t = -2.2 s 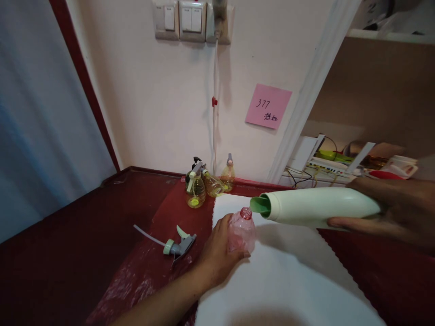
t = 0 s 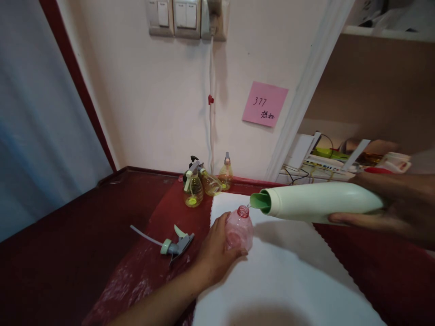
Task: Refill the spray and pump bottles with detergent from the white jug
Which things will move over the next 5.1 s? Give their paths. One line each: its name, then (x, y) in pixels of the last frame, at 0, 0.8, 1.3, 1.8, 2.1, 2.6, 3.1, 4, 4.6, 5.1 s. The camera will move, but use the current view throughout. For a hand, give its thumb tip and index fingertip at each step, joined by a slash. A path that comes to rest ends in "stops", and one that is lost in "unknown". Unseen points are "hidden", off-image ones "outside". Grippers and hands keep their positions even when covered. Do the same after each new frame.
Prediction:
white detergent jug: (319, 202) (320, 201) (320, 201) (321, 201) (321, 200) (321, 200) (321, 201) (321, 201) (318, 210) (301, 200)
right hand: (338, 218)/(354, 193) (339, 218)/(356, 194) (338, 217)/(358, 194) (339, 217)/(359, 196) (340, 217)/(360, 194) (339, 216)/(360, 194) (340, 216)/(362, 195) (341, 217)/(360, 194) (335, 221)/(348, 205) (328, 183)/(327, 193)

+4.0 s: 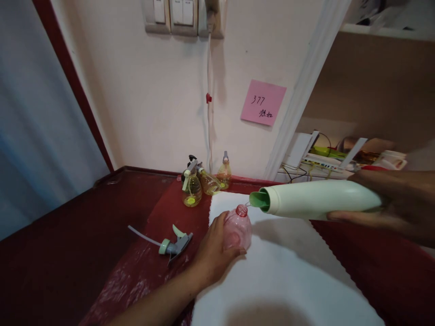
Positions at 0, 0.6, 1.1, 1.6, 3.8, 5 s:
white detergent jug: (319, 199) (317, 208) (301, 198) (279, 198) (283, 188) (283, 188)
pink translucent bottle: (237, 230) (237, 231) (235, 231) (233, 228) (240, 248) (242, 249)
grey and mint green spray head: (175, 245) (175, 245) (175, 245) (175, 245) hidden (242, 214)
right hand: (339, 215)/(357, 192) (333, 220)/(345, 203) (326, 182)/(324, 192) (305, 188)/(300, 202) (237, 272)/(244, 225) (235, 275)/(243, 225)

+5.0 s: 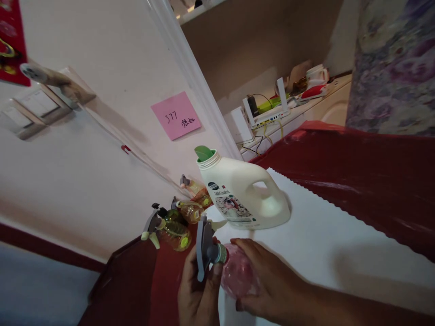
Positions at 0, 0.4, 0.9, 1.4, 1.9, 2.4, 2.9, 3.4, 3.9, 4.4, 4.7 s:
pink translucent bottle: (239, 271) (242, 273) (236, 286) (230, 292) (228, 296) (226, 300) stops
grey and mint green spray head: (208, 247) (213, 244) (212, 252) (215, 256) (212, 255) stops
left hand: (216, 258)/(204, 241) (220, 259)/(216, 243) (220, 261)/(215, 239) (228, 268)/(222, 248) (230, 271)/(221, 249) (228, 265)/(221, 249) (232, 269)/(221, 249) (238, 279)/(221, 246) (233, 280)/(222, 245) (225, 270)/(227, 252) (231, 269)/(222, 243)
right hand: (243, 309)/(230, 243) (242, 306)/(234, 238) (213, 248)/(200, 245) (215, 251)/(214, 258) (211, 253)/(214, 261) (212, 253)/(212, 262) (213, 252)/(210, 259) (215, 253)/(205, 258) (214, 252)/(207, 259) (214, 252)/(213, 259) (214, 252)/(209, 257)

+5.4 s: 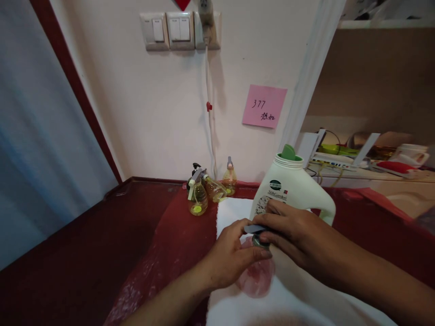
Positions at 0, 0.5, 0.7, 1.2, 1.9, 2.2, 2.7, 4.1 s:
grey and mint green spray head: (256, 232) (257, 232) (256, 231) (257, 231) (265, 229) (271, 230) (271, 230) (263, 228)
left hand: (275, 255)/(268, 236) (280, 259)/(263, 232) (271, 251)/(268, 238) (276, 258)/(262, 232) (241, 257)/(241, 202) (244, 137)/(240, 174) (258, 134)/(257, 178) (282, 253)/(264, 230)
right hand: (262, 231)/(252, 234) (262, 231)/(249, 231) (262, 232)/(253, 234) (262, 230)/(248, 230) (270, 222)/(253, 203) (332, 132)/(314, 179) (318, 130)/(310, 178) (266, 226)/(255, 230)

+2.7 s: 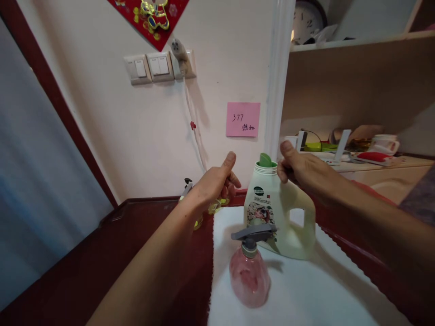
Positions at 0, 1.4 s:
left hand: (231, 152)/(239, 189) (266, 258)/(251, 237)
right hand: (277, 144)/(283, 183) (251, 234)/(243, 238)

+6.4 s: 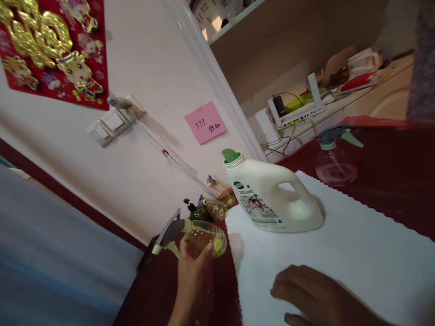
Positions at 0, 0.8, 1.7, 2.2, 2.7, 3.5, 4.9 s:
white detergent jug: (269, 197) (269, 197) (269, 197) (269, 197) (269, 197) (269, 197) (282, 217)
yellow ribbed translucent bottle: (206, 240) (275, 272) (276, 290) (281, 284) (278, 277) (275, 279) (250, 250)
grey and pale yellow spray head: (170, 233) (231, 227) (194, 246) (170, 259) (189, 263) (209, 268) (209, 268)
left hand: (211, 239)/(196, 227) (262, 300)/(244, 241) unknown
right hand: (284, 314)/(274, 301) (287, 304)/(268, 240) (294, 320)/(267, 257) (297, 313)/(274, 252) (297, 313)/(272, 249) (289, 310)/(269, 246) (271, 198)/(276, 169)

